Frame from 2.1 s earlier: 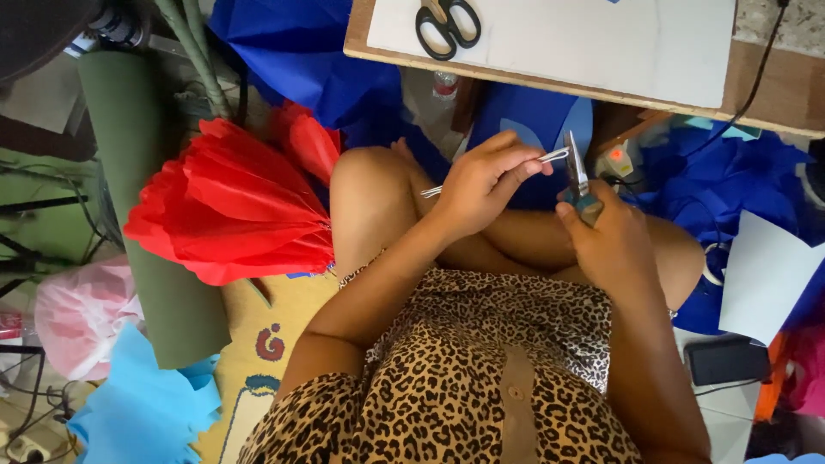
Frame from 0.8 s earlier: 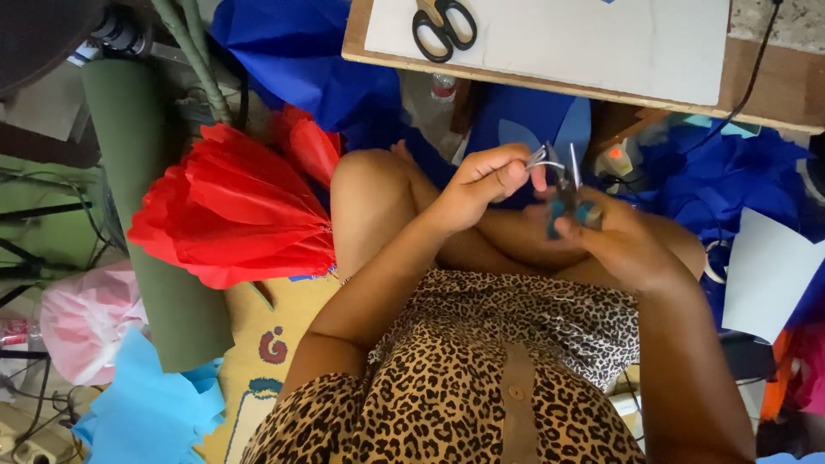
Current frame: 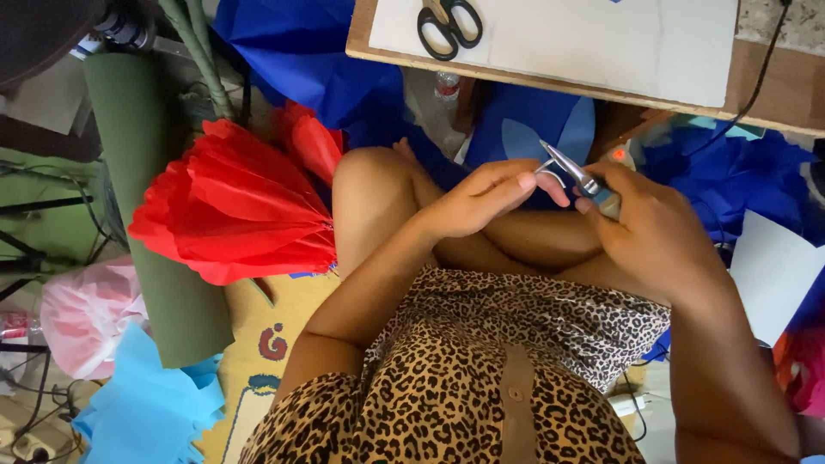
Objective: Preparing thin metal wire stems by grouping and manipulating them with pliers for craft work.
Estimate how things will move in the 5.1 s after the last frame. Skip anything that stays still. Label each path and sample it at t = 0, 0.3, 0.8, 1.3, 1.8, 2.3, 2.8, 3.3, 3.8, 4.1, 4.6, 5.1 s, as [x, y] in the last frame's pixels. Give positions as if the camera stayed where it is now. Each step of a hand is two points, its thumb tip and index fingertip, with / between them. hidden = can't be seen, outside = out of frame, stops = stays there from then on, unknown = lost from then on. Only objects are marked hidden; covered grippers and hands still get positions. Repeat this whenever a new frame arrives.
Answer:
needle-nose pliers with blue handles: [589, 184] [588, 189] [581, 191] [585, 186] [589, 182] [587, 184] [580, 184] [587, 205] [588, 181] [586, 183] [577, 183] [586, 190]
bunch of thin metal wire stems: [544, 168] [538, 166] [537, 163] [540, 154] [539, 153] [540, 154] [544, 157] [546, 181] [550, 156] [536, 142] [544, 151] [546, 156]
left hand: [527, 175]/[559, 201] [533, 176]/[561, 187] [534, 174]/[547, 180] [535, 167]/[548, 146] [523, 170]/[545, 143] [530, 169]/[544, 153] [536, 170]/[549, 168] [545, 190]/[551, 194] [533, 164]/[553, 175] [535, 158]/[556, 152] [545, 165]/[550, 150] [546, 163]/[550, 161]
right hand: [589, 209]/[592, 174] [588, 212]/[597, 181] [573, 221]/[576, 212] [577, 207]/[594, 187] [585, 200]/[600, 173] [578, 202]/[592, 180] [573, 213]/[569, 206] [580, 242]/[562, 237] [582, 210]/[563, 184] [574, 212]/[561, 180] [555, 204]/[571, 182] [578, 209]/[587, 187]

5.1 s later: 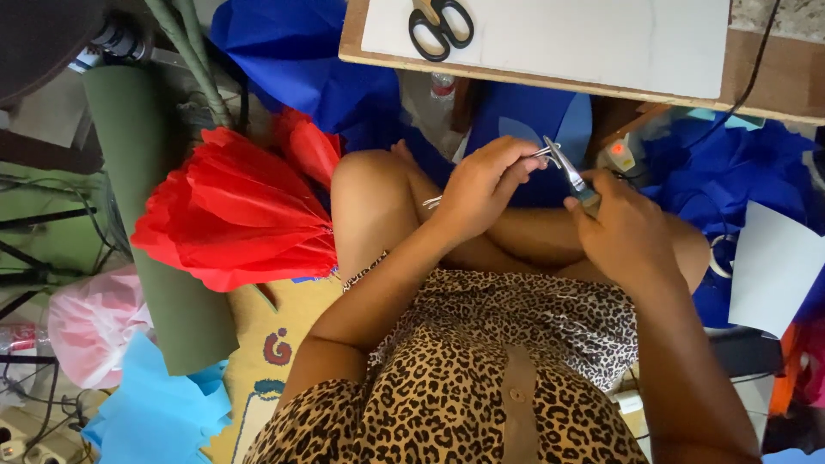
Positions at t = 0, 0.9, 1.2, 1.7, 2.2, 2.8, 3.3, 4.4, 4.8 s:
needle-nose pliers with blue handles: [580, 187] [607, 212] [609, 240] [591, 198] [562, 206] [541, 220] [545, 225] [569, 192] [568, 194]
bunch of thin metal wire stems: [538, 155] [556, 201] [557, 232] [547, 172] [520, 150] [536, 167] [533, 161] [524, 164] [527, 175]
left hand: [538, 162]/[542, 159] [548, 206]/[553, 217] [549, 236]/[557, 241] [528, 180]/[554, 176] [519, 160]/[545, 166] [536, 177]/[556, 180] [525, 166]/[556, 165] [518, 168]/[535, 187] [515, 180]/[521, 198]
right hand: [573, 207]/[582, 184] [609, 241]/[604, 225] [607, 272]/[573, 240] [587, 231]/[565, 210] [512, 214]/[524, 201] [504, 227]/[507, 239] [499, 233]/[499, 247] [528, 198]/[538, 175] [558, 216]/[552, 189]

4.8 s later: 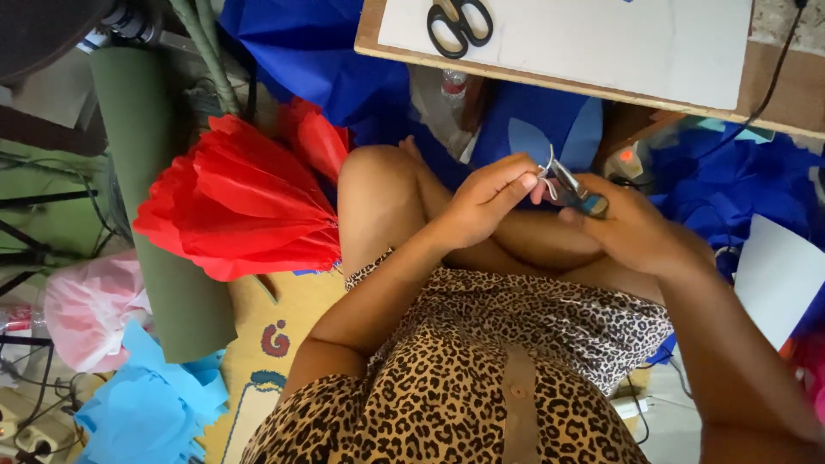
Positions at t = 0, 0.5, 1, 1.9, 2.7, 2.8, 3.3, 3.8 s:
needle-nose pliers with blue handles: [579, 196] [570, 187] [560, 200] [565, 200] [577, 195] [568, 199] [567, 197] [569, 205]
bunch of thin metal wire stems: [541, 174] [526, 160] [530, 168] [536, 169] [525, 177] [524, 175] [531, 180] [529, 185]
left hand: [529, 179]/[534, 197] [530, 164]/[538, 167] [530, 170]/[542, 175] [536, 173]/[542, 180] [522, 189]/[523, 204] [519, 186]/[520, 203] [526, 192]/[528, 206] [532, 198]/[539, 198]
right hand: [568, 217]/[563, 190] [547, 209]/[564, 207] [535, 221]/[542, 233] [545, 217]/[555, 220] [565, 216]/[560, 200] [559, 224]/[556, 210] [557, 219]/[564, 222] [563, 231]/[568, 207]

